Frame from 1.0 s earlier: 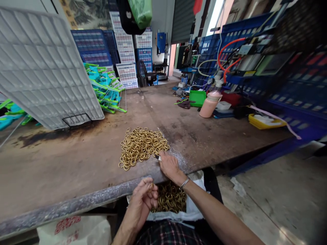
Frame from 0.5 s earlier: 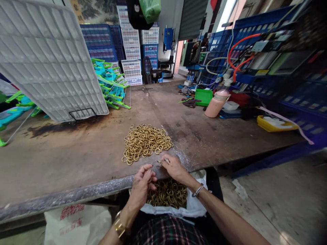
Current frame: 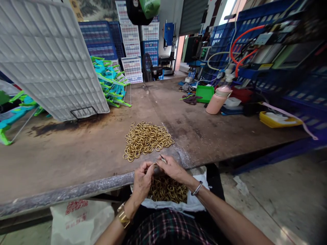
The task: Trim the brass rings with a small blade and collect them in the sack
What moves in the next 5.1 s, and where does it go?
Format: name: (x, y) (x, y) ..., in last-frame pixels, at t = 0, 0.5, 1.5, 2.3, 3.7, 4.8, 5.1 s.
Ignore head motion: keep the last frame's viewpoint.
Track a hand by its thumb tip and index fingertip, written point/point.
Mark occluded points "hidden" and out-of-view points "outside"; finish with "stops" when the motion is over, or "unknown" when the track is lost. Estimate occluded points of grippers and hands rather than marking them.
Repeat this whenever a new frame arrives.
small blade with white handle: (163, 160) (164, 159) (155, 169) (157, 150) (161, 163) (160, 150) (160, 146)
brass ring: (155, 165) (155, 165) (152, 168) (147, 180) hidden hidden hidden
brass ring: hidden hidden hidden hidden (152, 167) (151, 172) (144, 185)
left hand: (155, 164)/(155, 169) (153, 165)/(153, 170) (153, 167)/(152, 173) (150, 168)/(149, 169) (151, 167)/(151, 171) (151, 172)/(152, 176) (147, 169)/(148, 176)
right hand: (157, 161)/(160, 166) (158, 160)/(158, 166) (158, 170)/(154, 170) (160, 152)/(158, 147) (156, 162)/(155, 166) (163, 151)/(161, 148) (162, 148)/(162, 143)

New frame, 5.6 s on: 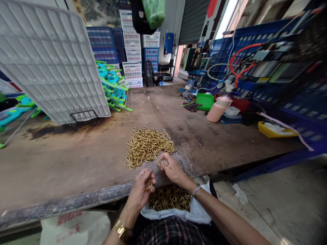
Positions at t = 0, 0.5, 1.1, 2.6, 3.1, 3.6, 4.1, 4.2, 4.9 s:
brass ring: (159, 163) (155, 171) (154, 169) (146, 183) hidden hidden hidden hidden hidden
brass ring: hidden hidden hidden hidden (161, 163) (152, 169) stops
right hand: (161, 161)/(160, 161) (155, 167)/(157, 169) (155, 164)/(155, 168) (166, 159)/(167, 155) (165, 162)/(164, 159) (156, 165)/(155, 168) (156, 164)/(156, 170) (157, 165)/(156, 170) (161, 167)/(158, 166)

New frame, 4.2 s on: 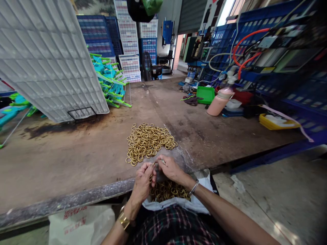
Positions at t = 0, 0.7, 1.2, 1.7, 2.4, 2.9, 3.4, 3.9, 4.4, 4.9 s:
small blade with white handle: (163, 162) (161, 160) (157, 168) (160, 153) (163, 150) (161, 155) (160, 163) (158, 163) (160, 161) (155, 168)
brass ring: hidden hidden hidden hidden (161, 156) (160, 159) (152, 166) stops
left hand: (154, 164)/(154, 168) (155, 166)/(156, 171) (153, 166)/(154, 172) (155, 169)/(156, 176) (151, 170)/(150, 172) (149, 167)/(150, 170) (150, 165)/(151, 166) (151, 167)/(151, 171) stops
right hand: (158, 161)/(157, 166) (162, 162)/(159, 162) (158, 167)/(156, 167) (162, 156)/(160, 153) (166, 152)/(164, 151) (161, 157)/(160, 154) (155, 162)/(154, 163) (152, 164)/(154, 167) (154, 162)/(153, 167) (157, 170)/(153, 168)

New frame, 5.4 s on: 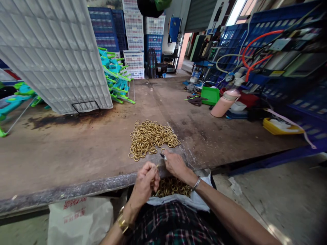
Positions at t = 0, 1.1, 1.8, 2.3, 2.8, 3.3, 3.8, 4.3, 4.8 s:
small blade with white handle: (163, 157) (166, 160) (164, 158) (163, 158) (158, 164) (160, 156) (155, 148) (161, 153) (162, 155)
brass ring: (163, 151) (158, 162) (157, 162) (156, 163) (155, 163) (161, 167) hidden hidden hidden
left hand: (155, 167)/(153, 173) (153, 158)/(152, 164) (157, 162)/(158, 165) (156, 164)/(156, 167) (154, 163)/(154, 168) (159, 167)/(158, 173) (152, 164)/(150, 164) (151, 159)/(150, 160) (152, 159)/(153, 166)
right hand: (167, 159)/(164, 156) (162, 160)/(158, 160) (158, 158)/(159, 165) (157, 159)/(157, 165) (160, 166)/(156, 167) (163, 158)/(160, 157) (156, 149)/(156, 148) (160, 154)/(157, 152) (156, 155)/(156, 161)

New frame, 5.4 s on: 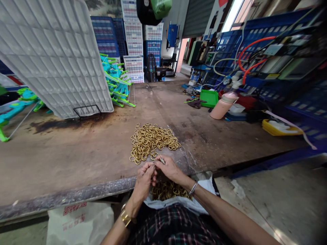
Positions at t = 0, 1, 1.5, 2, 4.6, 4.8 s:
small blade with white handle: (162, 161) (160, 167) (159, 167) (159, 168) (178, 164) (183, 164)
brass ring: hidden hidden hidden hidden (171, 166) (178, 171)
right hand: (155, 161)/(156, 165) (162, 170)/(157, 170) (162, 170)/(157, 168) (161, 171)/(157, 170) (175, 166)/(169, 163) (178, 166)/(175, 166)

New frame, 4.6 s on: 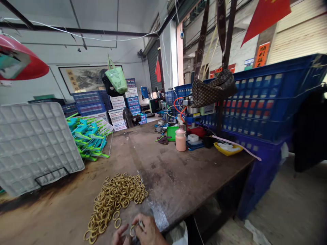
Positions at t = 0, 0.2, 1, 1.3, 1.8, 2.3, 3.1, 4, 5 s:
small blade with white handle: (141, 225) (144, 223) (128, 228) (125, 229) (128, 226) (128, 229) (127, 231) outside (122, 219)
brass ring: (133, 231) (134, 237) (115, 243) (114, 242) outside outside outside outside outside
brass ring: (117, 215) (117, 215) (117, 215) (117, 215) (117, 215) (117, 215) (117, 215) (117, 215) (116, 227)
right hand: (137, 228)/(131, 226) (137, 228)/(135, 228) (119, 233)/outside (117, 232)/outside (118, 233)/outside (119, 236)/outside (120, 234)/outside outside (122, 221)/(122, 218)

